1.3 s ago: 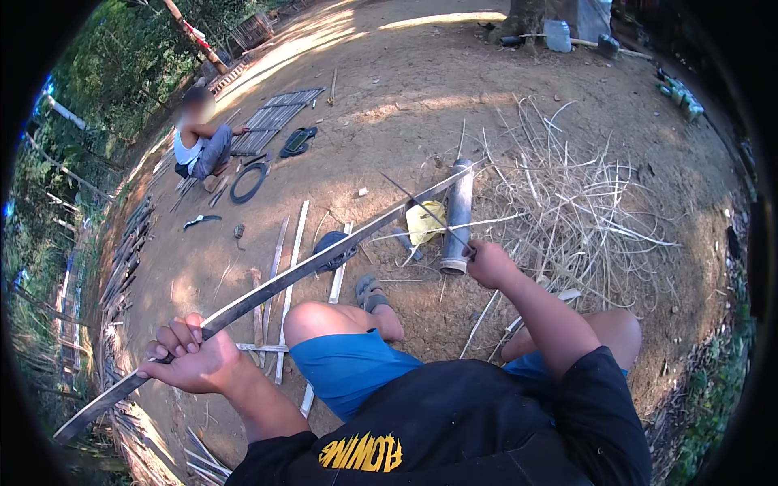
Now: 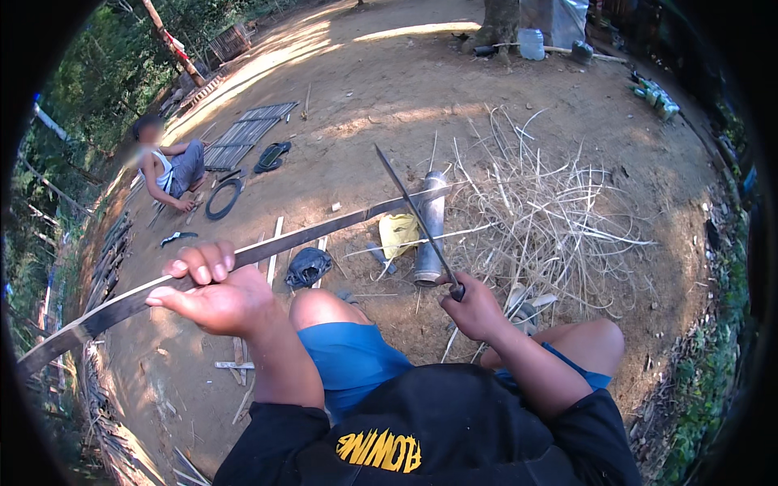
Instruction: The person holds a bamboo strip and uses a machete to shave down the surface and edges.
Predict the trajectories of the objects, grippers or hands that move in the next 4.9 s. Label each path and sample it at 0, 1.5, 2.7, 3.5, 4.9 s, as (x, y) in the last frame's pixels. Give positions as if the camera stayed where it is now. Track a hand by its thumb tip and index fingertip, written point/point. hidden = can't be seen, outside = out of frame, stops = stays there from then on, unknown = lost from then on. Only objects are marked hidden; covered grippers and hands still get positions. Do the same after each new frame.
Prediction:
long bamboo strip: (258, 252) (319, 246) (329, 221) (333, 203) (314, 213)
machete: (422, 225) (450, 233) (456, 227) (451, 208) (472, 213)
left hand: (147, 308)/(181, 268) (121, 298)/(160, 275) (105, 236)/(138, 234) (86, 149)/(122, 148) (66, 121)/(84, 125)
right hand: (445, 299)/(444, 283) (468, 286)/(465, 277) (471, 275)/(470, 269) (470, 242)/(467, 237) (490, 239)/(488, 237)

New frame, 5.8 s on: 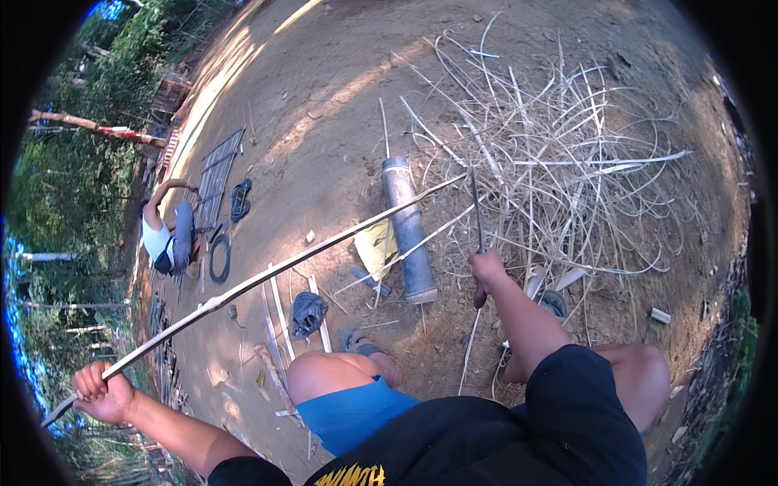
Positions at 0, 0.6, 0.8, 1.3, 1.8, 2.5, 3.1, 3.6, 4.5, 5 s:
long bamboo strip: (265, 275) (209, 452) (209, 482) outside (235, 481) (246, 466) outside outside outside outside
machete: (478, 231) (320, 314) (308, 365) (339, 366) (335, 374) (272, 425) (306, 388) (324, 378) (324, 394) (312, 379)
left hand: (70, 403)/(86, 397) outside outside outside outside outside outside outside outside outside
right hand: (472, 258)/(471, 260) (378, 387)/(375, 368) (375, 423)/(371, 406) (400, 433)/(398, 416) (396, 434)/(396, 415) (355, 459)/(347, 438) (381, 437)/(378, 419) (386, 427)/(384, 410) (390, 438)/(385, 423) (392, 427)/(389, 413)

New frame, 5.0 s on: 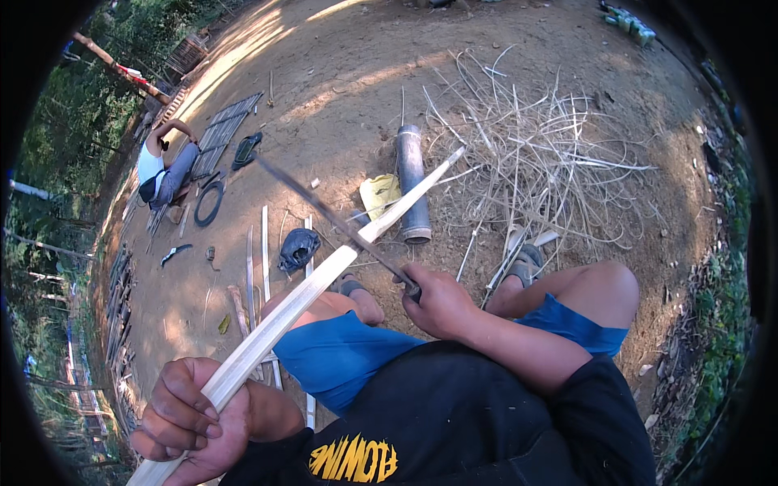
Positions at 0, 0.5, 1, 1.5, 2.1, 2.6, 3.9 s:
long bamboo strip: (304, 295) (280, 269) (291, 228) (293, 227) (320, 202) (323, 186) (334, 201)
machete: (343, 226) (458, 219) (409, 183) (369, 185) (375, 187) (401, 166) (422, 158)
left hand: outside/(179, 451) (163, 430)/(151, 353) (175, 338)/(240, 270) (169, 319)/(232, 280) (158, 301)/(209, 273) (132, 250)/(179, 234) (108, 224)/(144, 205)
right hand: (409, 293)/(407, 277) (458, 261)/(461, 256) (428, 257)/(429, 242) (410, 250)/(409, 237) (420, 238)/(418, 228) (435, 211)/(432, 203) (455, 189)/(454, 185)

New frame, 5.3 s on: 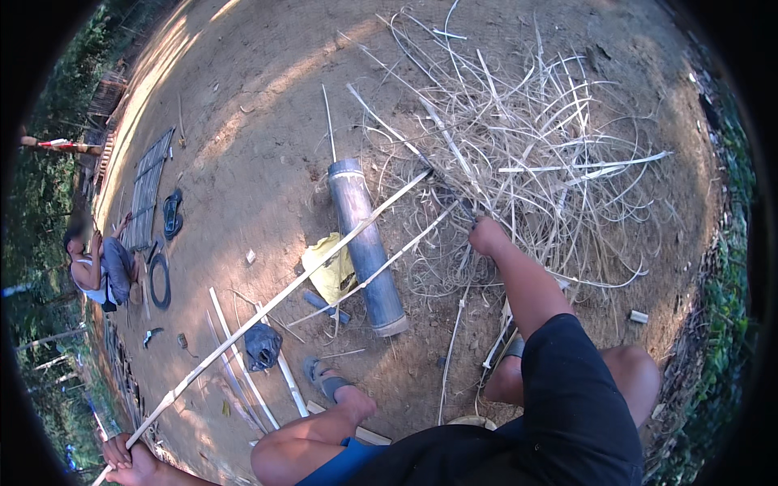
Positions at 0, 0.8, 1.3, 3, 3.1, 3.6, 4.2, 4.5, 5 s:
long bamboo strip: (267, 307) (254, 381) (274, 459) outside outside outside outside outside outside
machete: (452, 192) (474, 255) (493, 285) (418, 327) (376, 359) (297, 406) (320, 417) (296, 436) (307, 370)
right hand: (474, 233)/(475, 228) (463, 290)/(468, 281) (468, 290)/(467, 296) (401, 360)/(407, 332) (376, 394)/(381, 365) (322, 436)/(324, 404) (317, 445)/(320, 405) (301, 460)/(302, 421) (288, 411)/(315, 354)

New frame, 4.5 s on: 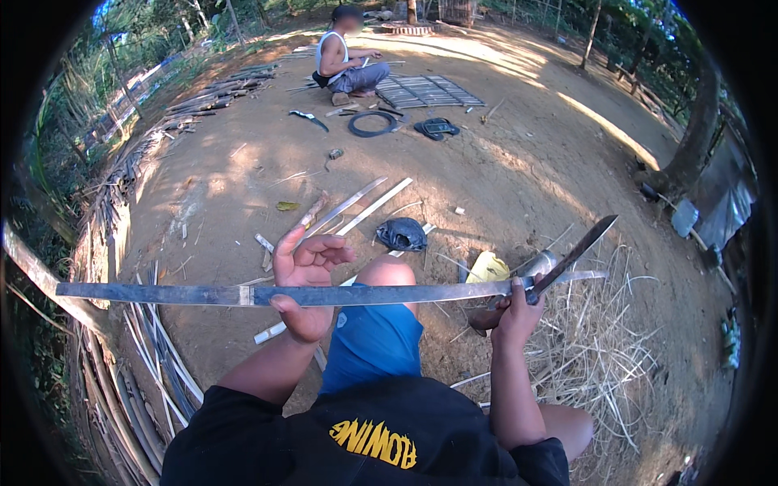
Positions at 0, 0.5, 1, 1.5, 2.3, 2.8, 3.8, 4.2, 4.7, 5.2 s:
long bamboo strip: (340, 295) (381, 279) (443, 255) (476, 211) (470, 264) (450, 283) (496, 332) (496, 331) (493, 326) (494, 322)
machete: (554, 272) (591, 268) (587, 298) (591, 321) (542, 303) (546, 315) (517, 293) (511, 312) (529, 298) (494, 294)
left hand: (271, 312)/(301, 223) (290, 303)/(357, 223) (323, 205)/(366, 239) (339, 170)/(397, 144) (337, 258)/(425, 255) (329, 303)/(407, 270) (350, 373)/(419, 346) (346, 373)/(414, 345) (344, 357)/(408, 333) (341, 356)/(406, 330)
right hand: (518, 280)/(534, 275) (563, 265)/(570, 272) (559, 321)/(571, 319) (551, 360)/(573, 348) (507, 371)/(528, 355) (501, 383)/(521, 366) (496, 362)/(500, 357) (495, 360)/(500, 356) (504, 358)/(507, 357) (497, 360)/(502, 357)

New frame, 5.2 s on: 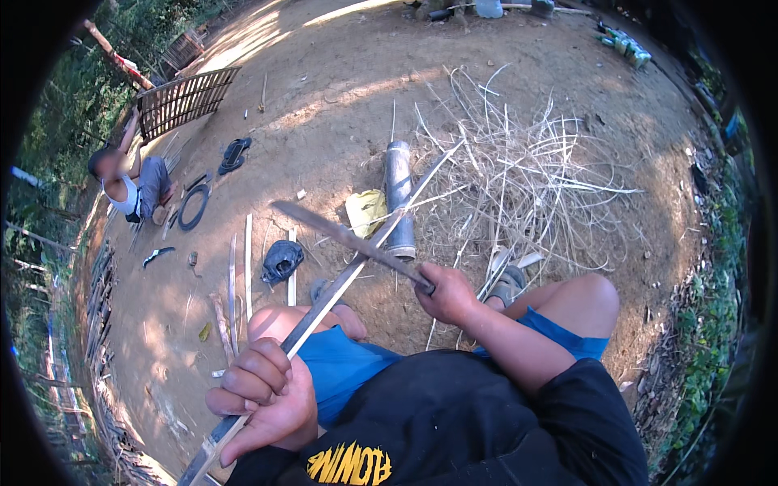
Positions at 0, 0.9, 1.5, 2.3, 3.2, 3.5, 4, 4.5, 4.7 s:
long bamboo strip: (320, 307) (271, 295) (276, 294) (270, 297) (272, 309) (273, 315) (270, 313) (275, 322) (281, 322)
machete: (355, 243) (380, 207) (355, 220) (310, 257) (312, 260) (353, 227) (296, 257) (296, 271) (347, 233)
left hand: (225, 464)/(247, 403) (164, 431)/(194, 379) (162, 435)/(198, 390) (145, 452)/(177, 412) (155, 461)/(187, 422) (157, 457)/(191, 420) (166, 465)/(188, 416) (182, 478)/(200, 429) (184, 480)/(202, 431)
right hand: (420, 285)/(422, 278) (416, 265)/(420, 255) (409, 277)/(407, 269) (385, 295)/(382, 282) (381, 306)/(384, 294) (389, 289)/(391, 278) (368, 307)/(370, 295) (386, 298)/(386, 288) (396, 282)/(397, 275)

